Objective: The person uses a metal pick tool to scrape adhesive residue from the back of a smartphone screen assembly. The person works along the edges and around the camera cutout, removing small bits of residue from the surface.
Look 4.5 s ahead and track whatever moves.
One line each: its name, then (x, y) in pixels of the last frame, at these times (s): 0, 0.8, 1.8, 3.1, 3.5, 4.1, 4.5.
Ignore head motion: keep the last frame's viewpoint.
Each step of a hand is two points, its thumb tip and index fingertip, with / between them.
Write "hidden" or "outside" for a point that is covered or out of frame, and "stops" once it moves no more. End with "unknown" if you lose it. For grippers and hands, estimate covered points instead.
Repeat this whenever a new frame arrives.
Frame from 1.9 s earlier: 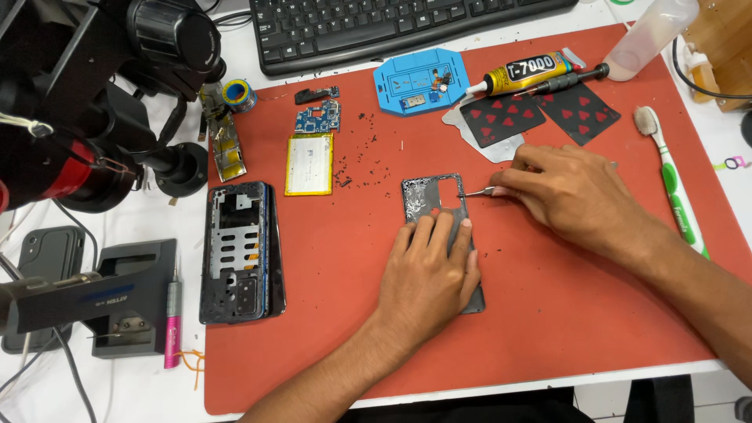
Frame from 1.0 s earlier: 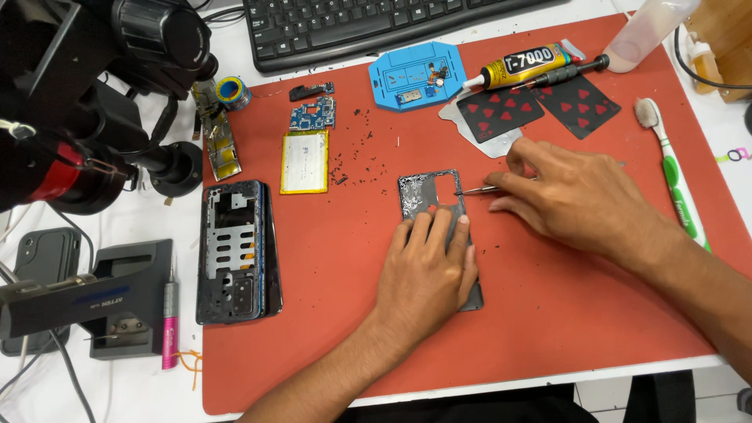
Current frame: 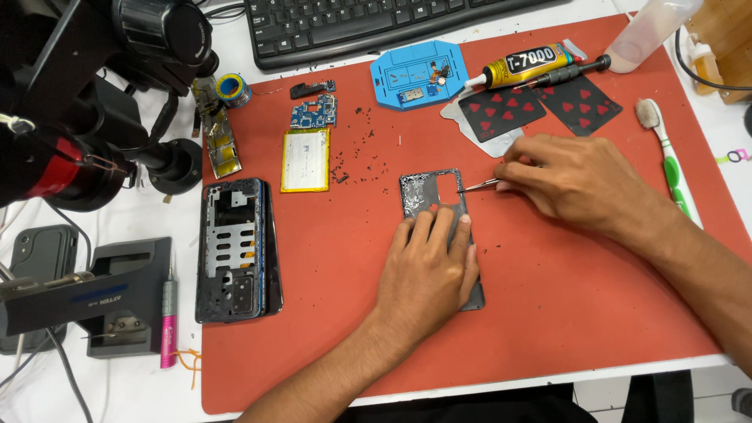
metal tweezers (pick tool): (493, 182) (492, 186) (494, 190) (489, 188) (488, 189) (482, 191) (478, 229)
left hand: (473, 244)/(463, 215) (473, 243)/(464, 215) (474, 243)/(464, 215) (473, 241)/(464, 215) (474, 243)/(463, 215) (463, 231)/(453, 221) (469, 230)/(465, 221)
right hand: (502, 176)/(502, 177) (501, 178)/(500, 181) (494, 187)/(492, 183) (496, 180)/(492, 178) (497, 181)/(498, 181) (485, 191)/(481, 180) (483, 224)/(499, 219)

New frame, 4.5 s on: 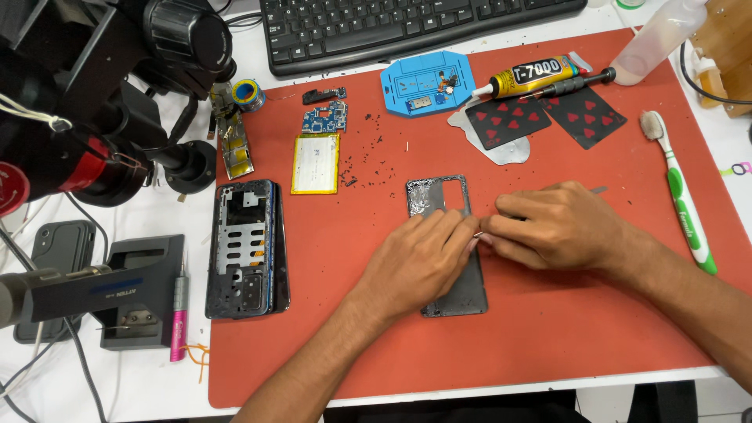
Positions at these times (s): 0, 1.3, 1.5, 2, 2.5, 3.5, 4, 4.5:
metal tweezers (pick tool): (481, 234) (498, 236) (468, 249) (470, 253) (472, 260) (484, 231) (480, 209) (487, 194)
left hand: (471, 235)/(467, 226) (459, 243)/(453, 272) (453, 246)/(448, 272) (468, 258)/(457, 272) (462, 272)/(449, 278) (455, 258)/(438, 267) (429, 215)/(424, 214) (342, 166)/(347, 156)
right hand: (485, 229)/(502, 225) (482, 252)/(493, 242) (474, 249)/(474, 243) (478, 252)/(493, 249) (480, 263)/(501, 261) (477, 237)/(523, 234) (473, 229)/(483, 203) (480, 210)/(481, 189)

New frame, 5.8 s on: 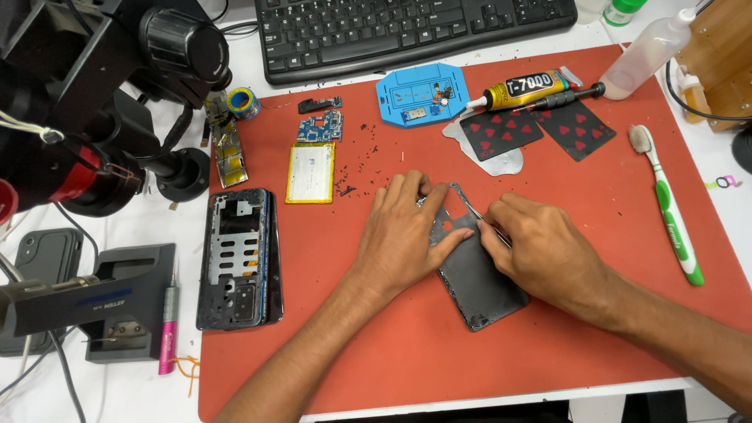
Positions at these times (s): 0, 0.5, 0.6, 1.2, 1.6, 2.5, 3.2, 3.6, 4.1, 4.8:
dark gray phone back cover: (470, 257) (469, 259) (468, 258) (467, 257) (466, 259) (466, 258) (455, 263) stops
right hand: (481, 225)/(492, 231) (478, 222)/(486, 228) (479, 224)/(487, 230) (480, 222)/(492, 231) (478, 219)/(492, 229) (478, 216)/(491, 232) (492, 216)/(490, 208) (489, 210)/(486, 204) (503, 207)/(506, 209) (503, 199)/(503, 204)

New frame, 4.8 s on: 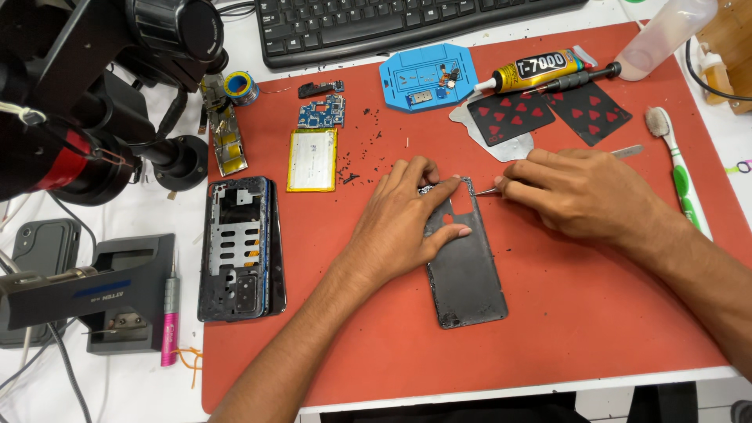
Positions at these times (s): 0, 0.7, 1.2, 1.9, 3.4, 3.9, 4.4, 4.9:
metal tweezers (pick tool): (495, 190) (496, 188) (498, 190) (499, 194) (511, 184) (504, 185) stops
right hand: (514, 184)/(514, 189) (514, 178)/(515, 184) (504, 194)/(518, 187) (503, 201)/(519, 193) (506, 189)/(511, 176) (511, 178)/(507, 177) (513, 171)/(511, 181) (511, 175)/(524, 177)

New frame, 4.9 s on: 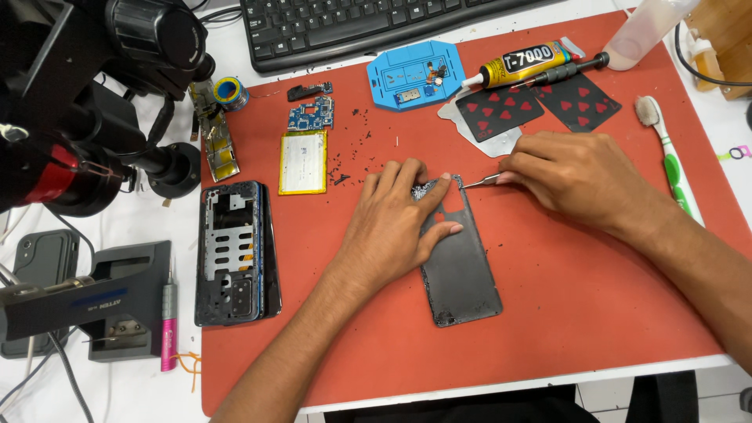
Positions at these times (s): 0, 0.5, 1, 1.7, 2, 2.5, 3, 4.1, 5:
right hand: (499, 171)/(513, 171) (502, 175)/(512, 175) (505, 178)/(518, 176) (494, 185)/(504, 171) (500, 178)/(517, 177) (501, 176)/(522, 177) (496, 178)/(518, 176) (483, 188)/(493, 169) (490, 179)/(502, 173)

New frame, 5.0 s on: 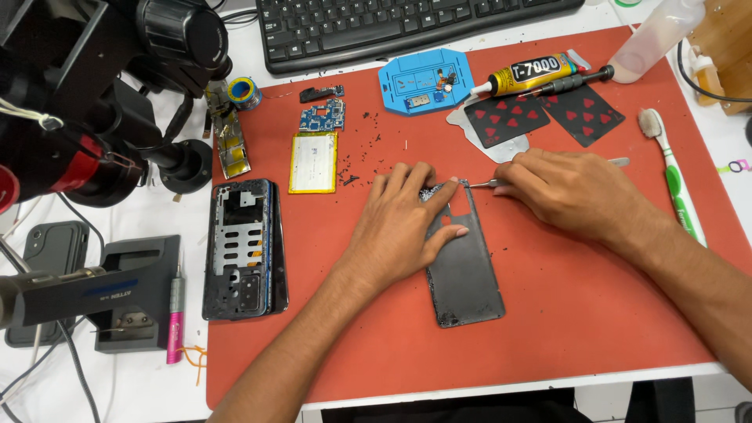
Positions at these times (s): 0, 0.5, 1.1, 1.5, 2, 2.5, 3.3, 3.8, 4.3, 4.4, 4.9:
dark gray phone back cover: (459, 254) (456, 252) (455, 252) (455, 252) (455, 252) (454, 252) (435, 256) (434, 256) (431, 256) (430, 255) (398, 226)
left hand: (465, 229)/(454, 184) (466, 232)/(447, 189) (464, 232)/(444, 190) (463, 232)/(442, 190) (466, 232)/(444, 184) (458, 231)/(446, 186) (484, 250)/(448, 190) (481, 247)/(449, 191) (478, 245)/(449, 189) (477, 242)/(449, 190) (457, 234)/(454, 194)
right hand: (498, 184)/(509, 180) (499, 179)/(506, 176) (497, 184)/(500, 179) (494, 186)/(487, 173) (513, 172)/(499, 175) (499, 167)/(506, 174) (497, 178)/(507, 180) (492, 179)/(504, 170) (490, 188)/(501, 172) (494, 181)/(503, 175) (494, 195)/(499, 187)

